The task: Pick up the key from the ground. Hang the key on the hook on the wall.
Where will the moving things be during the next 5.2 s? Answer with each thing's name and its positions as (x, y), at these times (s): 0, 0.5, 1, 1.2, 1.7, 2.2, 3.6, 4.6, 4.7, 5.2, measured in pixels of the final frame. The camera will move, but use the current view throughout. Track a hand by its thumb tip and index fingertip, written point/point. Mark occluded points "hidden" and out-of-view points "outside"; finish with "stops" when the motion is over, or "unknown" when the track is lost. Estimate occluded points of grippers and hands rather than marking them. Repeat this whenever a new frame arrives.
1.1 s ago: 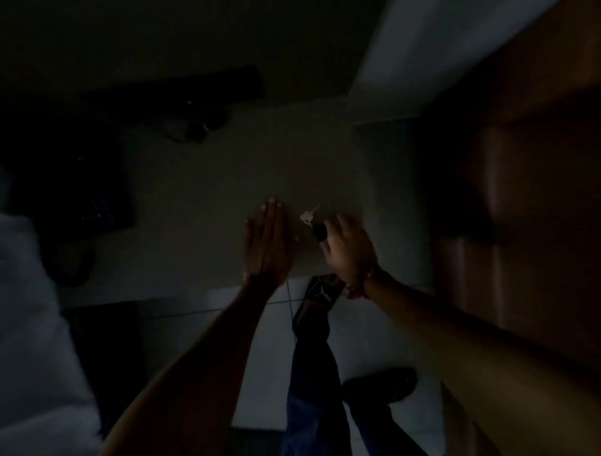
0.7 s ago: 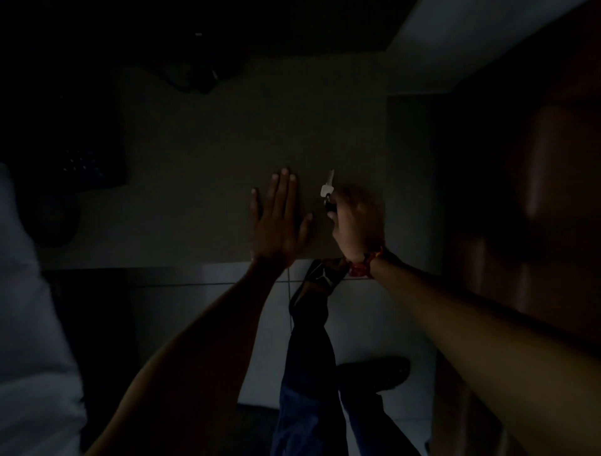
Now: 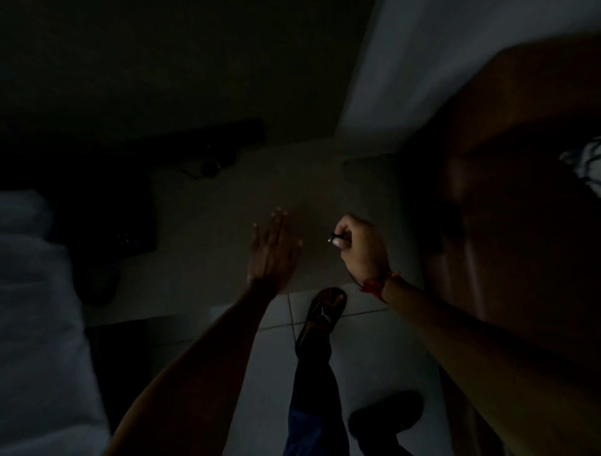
left hand: (299, 238)/(285, 212) outside unknown
right hand: (341, 241)/(339, 232) outside unknown

